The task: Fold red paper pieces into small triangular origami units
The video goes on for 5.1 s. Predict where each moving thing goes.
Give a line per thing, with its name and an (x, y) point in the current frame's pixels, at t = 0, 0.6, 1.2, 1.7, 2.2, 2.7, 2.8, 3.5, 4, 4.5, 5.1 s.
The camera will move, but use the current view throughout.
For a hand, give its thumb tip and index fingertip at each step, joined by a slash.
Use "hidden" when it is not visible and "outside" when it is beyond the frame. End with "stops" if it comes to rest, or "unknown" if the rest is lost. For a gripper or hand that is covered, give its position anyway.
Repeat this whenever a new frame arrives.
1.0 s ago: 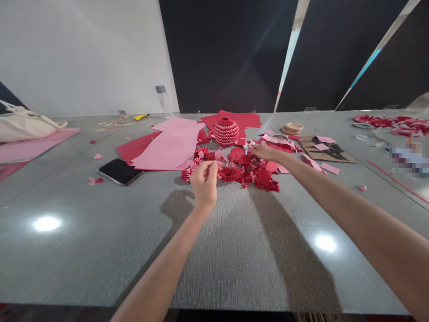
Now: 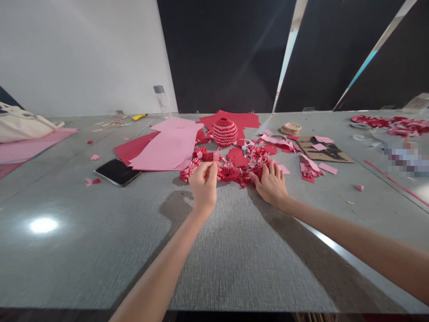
small red paper piece: hidden hidden hidden hidden (245, 141) (240, 137) (241, 133) (244, 133) (242, 133) (242, 137) (238, 135)
left hand: (215, 164)/(220, 166) (215, 164)/(220, 167) (214, 164)/(219, 165) (215, 164)/(220, 166) (241, 152)/(234, 135) (248, 138)/(241, 132) (243, 134)/(238, 133) (244, 132)/(241, 130) (243, 133)/(240, 131) (242, 136)/(239, 134) (238, 134)/(231, 130)
right hand: (253, 171)/(264, 163) (251, 149)/(246, 148) (252, 152)/(256, 154) unknown

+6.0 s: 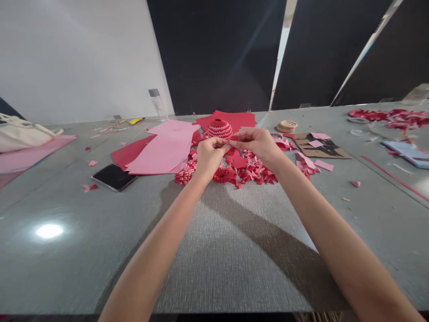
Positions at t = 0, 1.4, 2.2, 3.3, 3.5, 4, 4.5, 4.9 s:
small red paper piece: (229, 143) (232, 137) (229, 136) (229, 138) (229, 140) (234, 136) (231, 141) (230, 142)
left hand: (233, 144)/(231, 145) (235, 141)/(234, 139) (232, 139)/(234, 138) (232, 137)/(233, 143) (233, 136)/(230, 146) (233, 135)/(231, 143) (229, 144)/(227, 139) (228, 141)/(226, 138)
right hand: (230, 143)/(232, 140) (233, 135)/(234, 135) (230, 132)/(231, 136) (230, 134)/(227, 137) (229, 140)/(227, 137) (236, 133)/(233, 132) (234, 144)/(232, 138) (236, 142)/(233, 141)

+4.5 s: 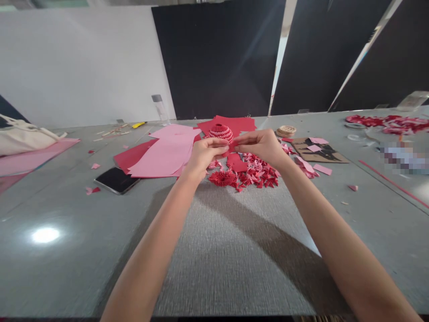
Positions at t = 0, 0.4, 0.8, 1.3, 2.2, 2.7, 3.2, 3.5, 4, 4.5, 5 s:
left hand: (230, 149)/(228, 144) (229, 146)/(227, 143) (231, 146)/(228, 143) (230, 145)/(232, 139) (234, 143)/(231, 141) (234, 145)/(221, 141) (233, 143)/(230, 142) (233, 146)/(230, 143) (238, 153)/(232, 145) stops
right hand: (235, 148)/(233, 143) (237, 146)/(233, 146) (234, 145)/(235, 135) (232, 151)/(234, 148) (233, 140)/(236, 141) (237, 133)/(241, 133) (236, 141)/(240, 138) (237, 139)/(238, 140) (236, 143)/(236, 141) (233, 147)/(234, 144) (236, 146)/(239, 142)

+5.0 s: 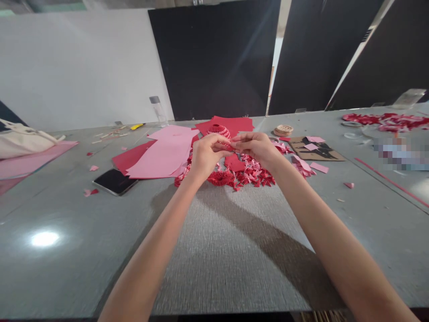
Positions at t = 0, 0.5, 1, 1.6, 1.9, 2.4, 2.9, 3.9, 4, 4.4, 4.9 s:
left hand: (234, 153)/(231, 146) (231, 147)/(232, 149) (227, 143)/(224, 141) (229, 144)/(228, 142) (229, 145)/(227, 143) (232, 147)/(230, 144) (226, 141)/(222, 139) (226, 141)/(222, 137) (226, 141)/(222, 138) stops

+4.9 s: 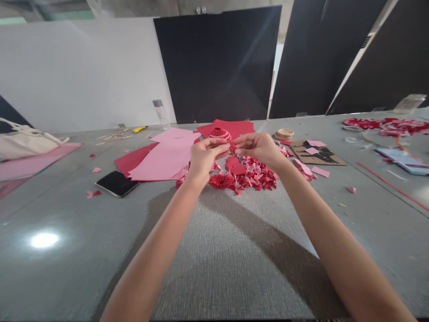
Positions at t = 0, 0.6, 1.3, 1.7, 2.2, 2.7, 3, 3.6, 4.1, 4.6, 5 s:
small red paper piece: (232, 146) (234, 143) (233, 143) (233, 145) (232, 143) (232, 144) (233, 145) (230, 144) (224, 142) stops
right hand: (234, 153)/(232, 145) (236, 145)/(237, 140) (236, 140)/(234, 143) (236, 144)/(237, 147) (234, 144)/(238, 145) (233, 144)/(237, 146) (234, 145)/(239, 144) (233, 146)/(231, 150) (237, 149)/(223, 150) (228, 144)/(229, 143) (226, 148)/(227, 144)

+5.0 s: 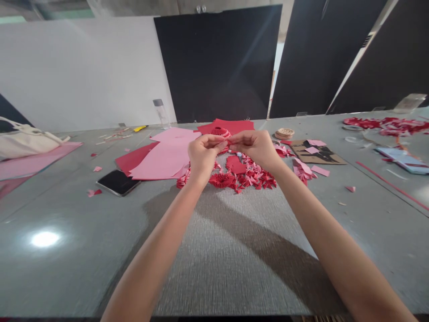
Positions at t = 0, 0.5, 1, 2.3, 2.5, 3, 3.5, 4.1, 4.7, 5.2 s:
left hand: (227, 142)/(226, 141) (233, 138)/(233, 137) (227, 142)/(230, 146) (225, 140)/(231, 145) (229, 140)/(231, 143) (230, 141)/(230, 143) (224, 143)/(225, 147) (205, 172)/(205, 176) stops
right hand: (227, 147)/(227, 143) (231, 141)/(232, 137) (228, 144)/(232, 140) (232, 139)/(232, 145) (232, 139)/(232, 143) (231, 138)/(234, 141) (239, 140)/(237, 144) (247, 169)/(244, 164) (235, 166)/(230, 167) (233, 159)/(236, 159)

